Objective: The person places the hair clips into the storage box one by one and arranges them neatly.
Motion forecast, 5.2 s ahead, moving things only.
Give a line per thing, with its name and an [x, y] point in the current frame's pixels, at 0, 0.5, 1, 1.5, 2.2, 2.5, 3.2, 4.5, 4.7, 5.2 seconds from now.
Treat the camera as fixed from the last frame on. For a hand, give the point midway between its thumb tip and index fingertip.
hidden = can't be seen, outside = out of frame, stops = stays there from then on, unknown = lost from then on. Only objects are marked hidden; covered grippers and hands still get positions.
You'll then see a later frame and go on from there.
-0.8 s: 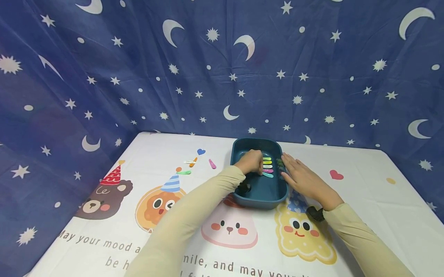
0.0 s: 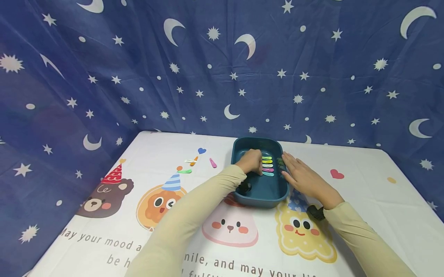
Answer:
left hand: [260, 173] [257, 172] [256, 171] [258, 166] [242, 158] [230, 156] [201, 161] [186, 170] stops

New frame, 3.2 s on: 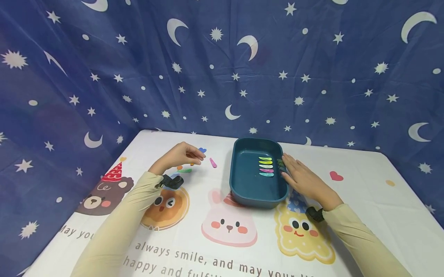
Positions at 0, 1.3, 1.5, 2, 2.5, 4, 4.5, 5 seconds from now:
mint green hair clip: [185, 171] [186, 171] [186, 170] [187, 171] [187, 170] [189, 164] [201, 158] [216, 154]
left hand: [202, 161] [186, 170] [186, 170] [184, 171] [184, 171] [184, 164] [195, 157] [211, 152]

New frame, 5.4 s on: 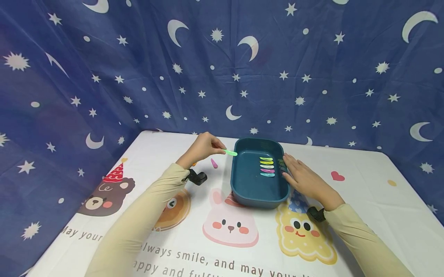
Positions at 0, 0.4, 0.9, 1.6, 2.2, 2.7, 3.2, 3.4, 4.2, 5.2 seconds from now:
mint green hair clip: [230, 153] [246, 156] [260, 159] [268, 167] [270, 173] [269, 178] stops
left hand: [225, 152] [240, 155] [253, 158] [264, 165] [266, 171] [263, 175] [260, 178] [261, 178] [258, 177] [251, 167]

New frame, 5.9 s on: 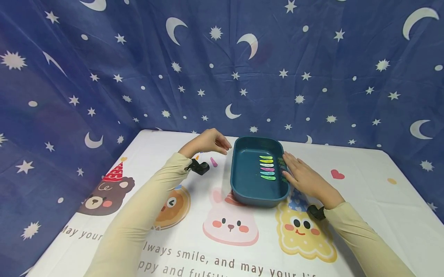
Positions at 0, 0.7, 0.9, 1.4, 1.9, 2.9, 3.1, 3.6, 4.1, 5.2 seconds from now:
pink hair clip: [214, 162] [214, 162] [214, 162] [214, 162] [214, 162] [210, 163] [210, 163] [210, 164] [210, 163] [219, 151]
left hand: [228, 152] [214, 155] [214, 157] [214, 160] [214, 161] [208, 163] [207, 163] [207, 164] [206, 163] [214, 152]

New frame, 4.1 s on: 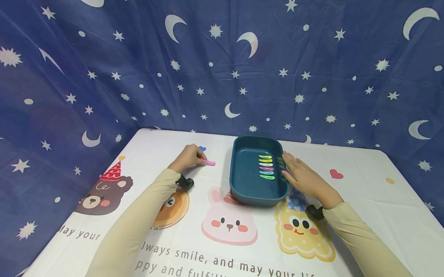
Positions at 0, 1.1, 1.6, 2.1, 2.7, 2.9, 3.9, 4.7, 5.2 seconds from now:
pink hair clip: [209, 162] [218, 150] [238, 154] [258, 160] [265, 169] [267, 172] [268, 181] stops
left hand: [205, 162] [213, 151] [232, 153] [252, 158] [261, 167] [262, 169] [263, 178] [259, 181] [259, 181]

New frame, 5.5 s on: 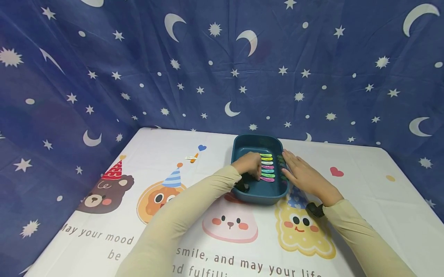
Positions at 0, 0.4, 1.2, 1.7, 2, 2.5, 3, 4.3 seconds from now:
left hand: [258, 179] [259, 175] [246, 158] [220, 149] [207, 150] [192, 153] [187, 155] [186, 159]

